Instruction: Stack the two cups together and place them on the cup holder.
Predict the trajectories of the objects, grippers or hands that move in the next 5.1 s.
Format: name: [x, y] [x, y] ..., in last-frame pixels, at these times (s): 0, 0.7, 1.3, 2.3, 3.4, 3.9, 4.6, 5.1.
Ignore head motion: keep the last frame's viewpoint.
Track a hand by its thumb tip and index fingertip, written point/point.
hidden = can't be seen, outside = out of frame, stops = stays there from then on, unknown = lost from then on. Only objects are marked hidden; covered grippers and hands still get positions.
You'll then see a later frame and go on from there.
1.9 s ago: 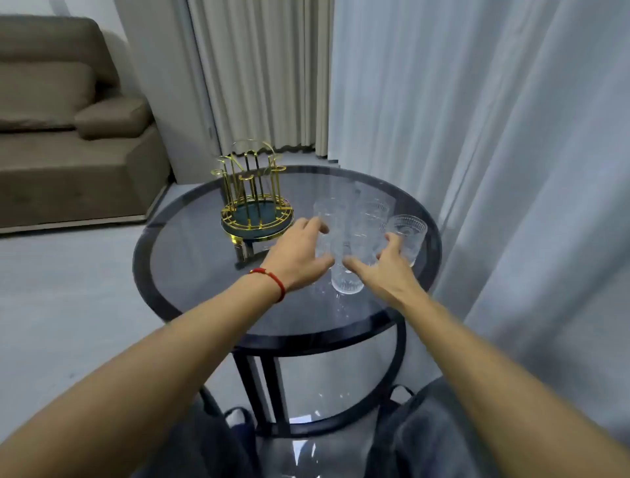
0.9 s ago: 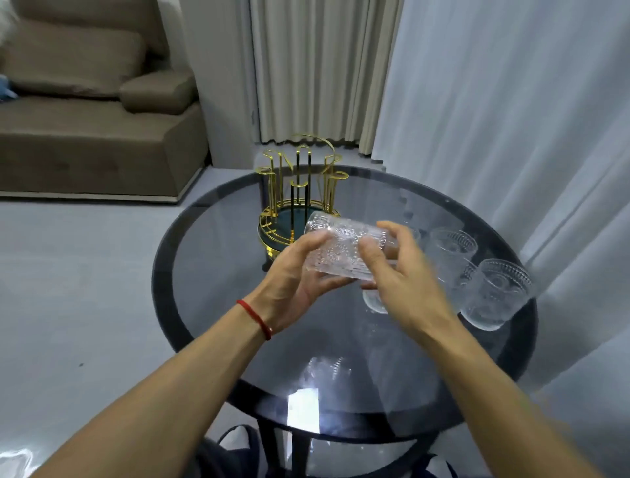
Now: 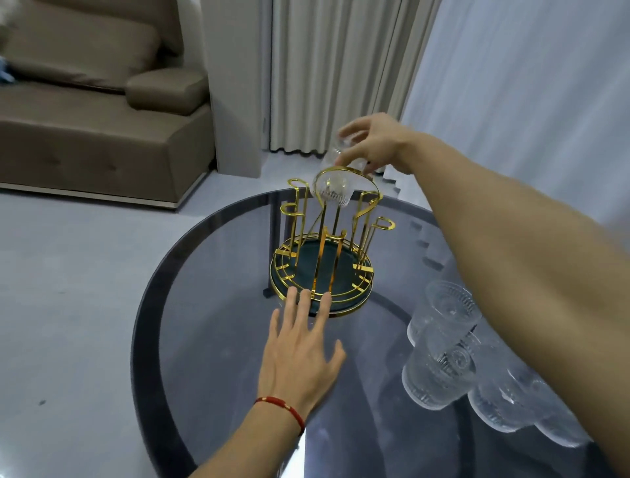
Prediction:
clear ribbed glass cup: [339, 175] [332, 202] stops
clear ribbed glass cup: [438, 370] [438, 370] [438, 370] [388, 344] [338, 119] [291, 167] [292, 207] [296, 209]
left hand: [340, 337]/[326, 288] [337, 335]/[326, 289] [341, 342]/[326, 292] [381, 334]/[371, 301] [335, 340]/[327, 294] [334, 330]/[327, 293] [324, 325]/[325, 297] [335, 350]/[342, 309]
right hand: [337, 165]/[337, 139] [334, 191]/[321, 174] [443, 318]/[452, 300] [428, 335]/[414, 294] [340, 89]/[365, 63] [278, 148]/[291, 120] [290, 197]/[291, 161] [476, 354]/[464, 319]

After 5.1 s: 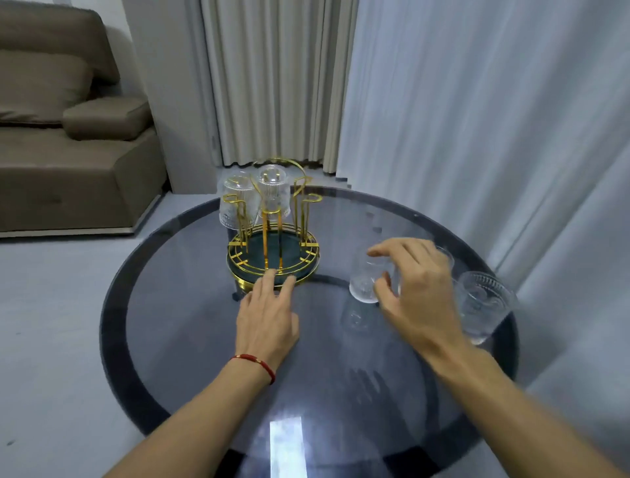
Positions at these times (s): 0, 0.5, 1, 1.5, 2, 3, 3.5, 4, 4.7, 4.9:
clear ribbed glass cup: [424, 319] [424, 319] [429, 311] [364, 287] [373, 207] [311, 174] [303, 197] stops
clear ribbed glass cup: [369, 276] [369, 276] [369, 276] [369, 276] [369, 276] [369, 276] [369, 276] [369, 276] [328, 293] [316, 291]
left hand: [289, 311]/[290, 277] [380, 329]/[382, 291] [393, 320]/[385, 281] [349, 290]/[342, 259] [288, 293]/[275, 268] [295, 298]/[288, 264] [294, 296]/[288, 264] [293, 299]/[287, 265] [353, 302]/[330, 265] [322, 290]/[305, 272]
right hand: [386, 278]/[374, 254] [431, 306]/[464, 278] [410, 312]/[454, 280] [367, 289]/[372, 244] [391, 187]/[406, 179] [307, 172]/[310, 146] [303, 199]/[299, 169] [354, 216]/[366, 201] [326, 333]/[320, 255] [307, 320]/[315, 253]

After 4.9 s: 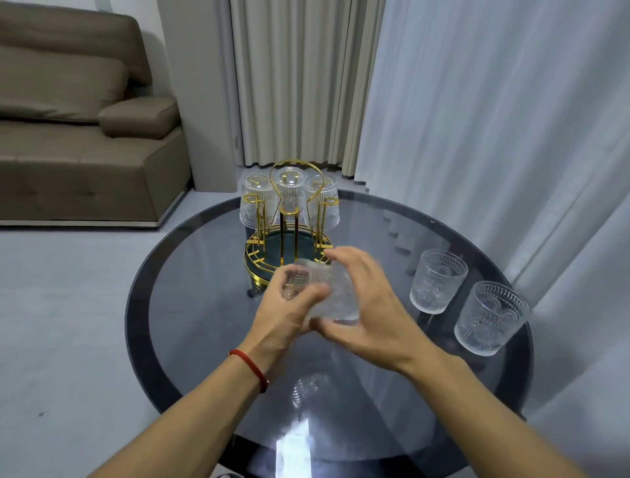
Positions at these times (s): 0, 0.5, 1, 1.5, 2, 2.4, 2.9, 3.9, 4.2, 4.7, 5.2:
clear ribbed glass cup: [325, 290] [341, 280] [327, 215] [253, 180] [261, 217] [255, 221] stops
clear ribbed glass cup: [489, 317] [489, 317] [489, 317] [489, 317] [489, 317] [489, 317] [489, 317] [466, 292] [358, 293] [357, 265] [334, 193]
left hand: [330, 289]/[314, 271] [293, 296]/[284, 275] [303, 309]/[287, 268] [300, 306]/[286, 267] [298, 308]/[285, 269] [298, 307]/[288, 272] [311, 308]/[299, 278] [425, 321]/[395, 282] [371, 289]/[345, 264] [309, 271]/[305, 258] [305, 305]/[296, 268]
right hand: [314, 317]/[325, 253] [351, 263]/[364, 244] [326, 201]/[355, 174] [231, 161]/[258, 133] [235, 195]/[266, 190] [239, 206]/[269, 194] [344, 268]/[349, 248] [433, 304]/[483, 271] [345, 320]/[374, 256] [358, 252]/[383, 246] [320, 184]/[354, 152]

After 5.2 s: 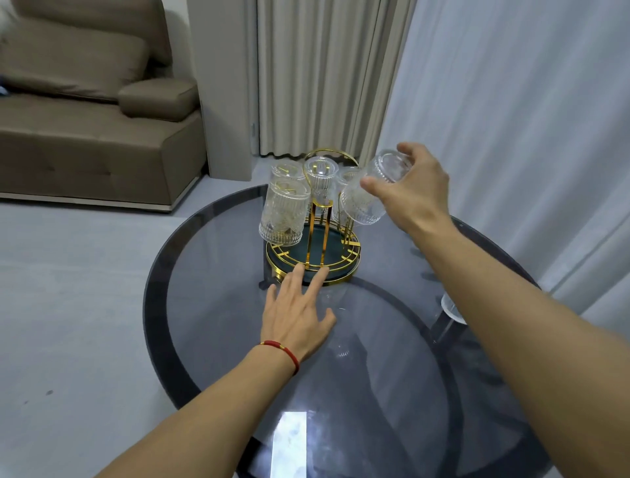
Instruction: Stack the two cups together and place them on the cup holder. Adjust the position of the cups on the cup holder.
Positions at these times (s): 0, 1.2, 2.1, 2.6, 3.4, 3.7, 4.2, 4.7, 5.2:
clear ribbed glass cup: [375, 187] [360, 219] [360, 219] [360, 219] [360, 219] [360, 219] [360, 219] [363, 220] [366, 221]
clear ribbed glass cup: [454, 307] [454, 307] [386, 306] [351, 211] [319, 220] [317, 227] stops
left hand: [331, 305]/[323, 265] [344, 307]/[339, 271] [362, 280]/[361, 279] [310, 285]/[305, 268] [334, 300]/[326, 266] stops
right hand: [362, 177]/[399, 144] [452, 294]/[508, 262] [380, 335]/[393, 283] [343, 218]/[369, 172] [303, 207]/[326, 176] [302, 215]/[323, 193] [376, 223]/[390, 201] [350, 204]/[369, 176] [361, 205]/[366, 192]

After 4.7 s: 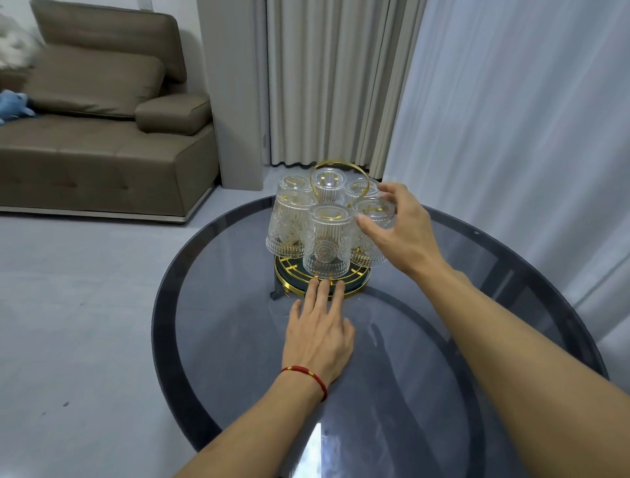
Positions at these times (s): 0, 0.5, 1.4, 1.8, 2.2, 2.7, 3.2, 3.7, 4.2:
clear ribbed glass cup: [361, 189] [361, 189] [361, 189] [360, 190] [364, 190] [365, 188] [342, 179] stops
right hand: [358, 217]/[377, 187] [370, 217]/[374, 203] [409, 199]/[394, 202] [374, 156]/[356, 181] [373, 154]/[362, 181] [380, 157]/[366, 183] [345, 137]/[335, 154] [329, 124]/[325, 163] [321, 125]/[327, 165]

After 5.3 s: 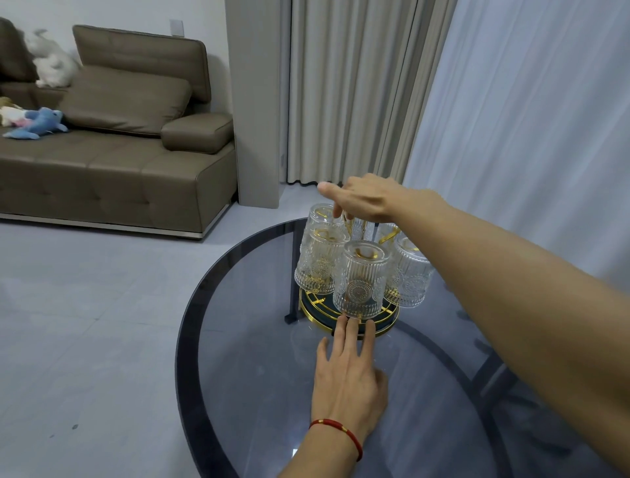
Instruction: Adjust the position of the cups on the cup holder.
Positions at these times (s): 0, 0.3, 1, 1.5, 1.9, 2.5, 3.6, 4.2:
right hand: [321, 179]/[336, 215] [327, 177]/[336, 211] [330, 176]/[335, 211] [351, 171]/[347, 176] [305, 257]/[342, 220] [302, 246]/[338, 237] [348, 277]/[361, 231] [352, 278]/[362, 235]

